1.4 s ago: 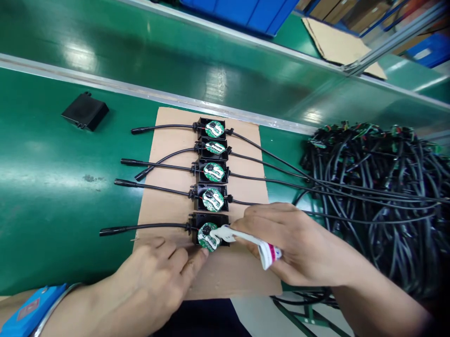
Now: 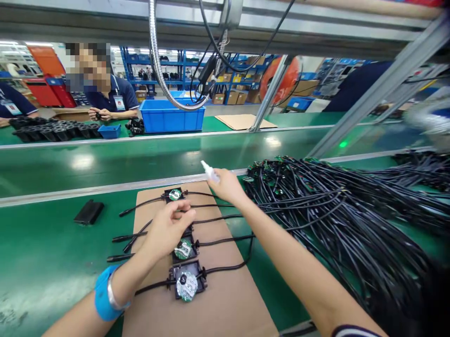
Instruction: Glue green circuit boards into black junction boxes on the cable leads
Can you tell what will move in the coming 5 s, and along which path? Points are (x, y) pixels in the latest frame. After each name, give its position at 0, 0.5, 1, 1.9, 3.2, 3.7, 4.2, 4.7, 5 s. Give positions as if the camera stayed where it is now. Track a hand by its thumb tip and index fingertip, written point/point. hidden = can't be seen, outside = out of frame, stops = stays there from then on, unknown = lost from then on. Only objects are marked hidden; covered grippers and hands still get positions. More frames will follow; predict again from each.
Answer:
white glue tube: (211, 173) (225, 185) stops
round green circuit board with cable leads: (186, 286) (186, 286) (189, 276) (184, 278) (189, 276) (186, 270) (183, 274) (186, 278) (186, 278)
left hand: (194, 212)/(191, 204) (156, 295)/(160, 280) (162, 289)/(168, 291) (160, 292)/(167, 289) (184, 305)/(196, 275) (180, 309)/(197, 275) (163, 280)/(168, 282) (164, 250)/(165, 245) (166, 248)/(168, 247)
right hand: (209, 181)/(209, 177) (213, 239)/(210, 240) (219, 286)/(216, 295) (202, 296)/(190, 285) (213, 277)/(209, 281) (207, 268)/(206, 282) (171, 303)/(170, 286) (207, 243)/(200, 238) (212, 252)/(205, 257)

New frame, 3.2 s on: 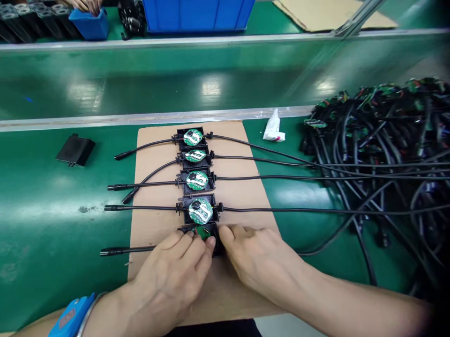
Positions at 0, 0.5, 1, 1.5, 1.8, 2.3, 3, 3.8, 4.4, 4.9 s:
round green circuit board with cable leads: (200, 211) (200, 211) (200, 211) (199, 204) (206, 208) (199, 203) stops
left hand: (197, 267)/(214, 239) (192, 269)/(215, 239) (172, 240)/(179, 241) (174, 205)/(175, 201) (177, 212)/(180, 208) (182, 203)/(184, 201) (176, 203)/(175, 216) (176, 225)/(191, 200) (195, 217)/(207, 216) (191, 221)/(216, 205)
right hand: (236, 241)/(230, 245) (233, 238)/(227, 249) (181, 266)/(181, 245) (236, 208)/(226, 199) (249, 226)/(235, 228) (220, 215)/(212, 215) (213, 213)/(205, 207) (214, 217)/(205, 209) (232, 212)/(227, 219) (231, 209)/(219, 204)

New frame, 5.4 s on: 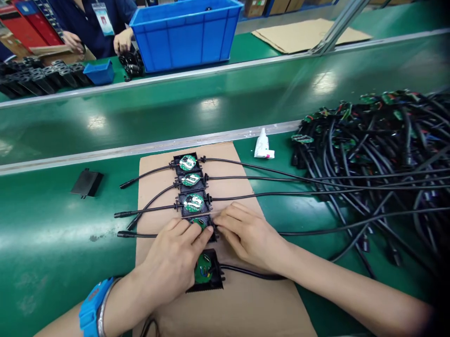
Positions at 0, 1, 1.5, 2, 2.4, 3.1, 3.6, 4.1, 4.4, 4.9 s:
left hand: (189, 248)/(211, 230) (176, 203)/(178, 202) (174, 202)/(178, 203) (170, 208)/(174, 210) (171, 221)/(186, 201) (186, 215)/(200, 212) (186, 214)/(202, 209) (183, 219)/(205, 203) (171, 186)/(175, 179) (173, 180)/(176, 181)
right hand: (224, 223)/(217, 230) (221, 204)/(216, 210) (207, 208)/(198, 201) (206, 209)/(202, 207) (206, 211)/(198, 203) (216, 200)/(219, 209) (213, 203)/(212, 209) (216, 197)/(212, 205) (215, 176)/(206, 169) (211, 178)/(206, 180)

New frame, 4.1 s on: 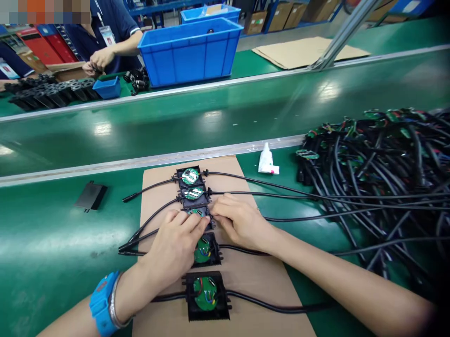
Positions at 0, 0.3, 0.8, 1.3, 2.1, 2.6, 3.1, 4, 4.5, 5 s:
left hand: (186, 238)/(209, 221) (174, 202)/(178, 195) (176, 196)/(179, 197) (177, 197)/(179, 195) (172, 202)/(179, 207) (189, 205)/(197, 204) (190, 207)/(200, 207) (187, 205)/(202, 195) (185, 207)/(202, 195) (182, 215)/(205, 198)
right hand: (220, 216)/(216, 224) (218, 193)/(210, 185) (215, 196)/(209, 197) (203, 203)/(198, 199) (203, 204)/(202, 205) (219, 203)/(218, 207) (216, 188)/(217, 199) (214, 192)/(211, 198) (215, 195)/(213, 201) (215, 194)/(208, 197)

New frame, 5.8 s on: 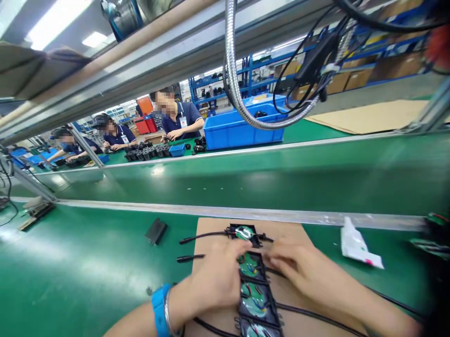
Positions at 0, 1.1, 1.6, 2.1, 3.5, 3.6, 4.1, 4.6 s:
round green circuit board with cable leads: (244, 233) (241, 232) (244, 241) (244, 243) (248, 245) (247, 245) (252, 245) (247, 242)
left hand: (233, 266)/(246, 243) (227, 229)/(226, 230) (225, 234)/(228, 238) (225, 241)/(223, 243) (239, 254)/(248, 256) (239, 254)/(248, 256) (241, 258)/(252, 251) (234, 259)/(256, 248)
right hand: (273, 254)/(266, 260) (258, 236)/(253, 234) (259, 253)/(246, 248) (257, 256)/(247, 252) (262, 240)/(265, 251) (263, 240)/(267, 252) (266, 251)/(260, 251) (266, 245)/(260, 247)

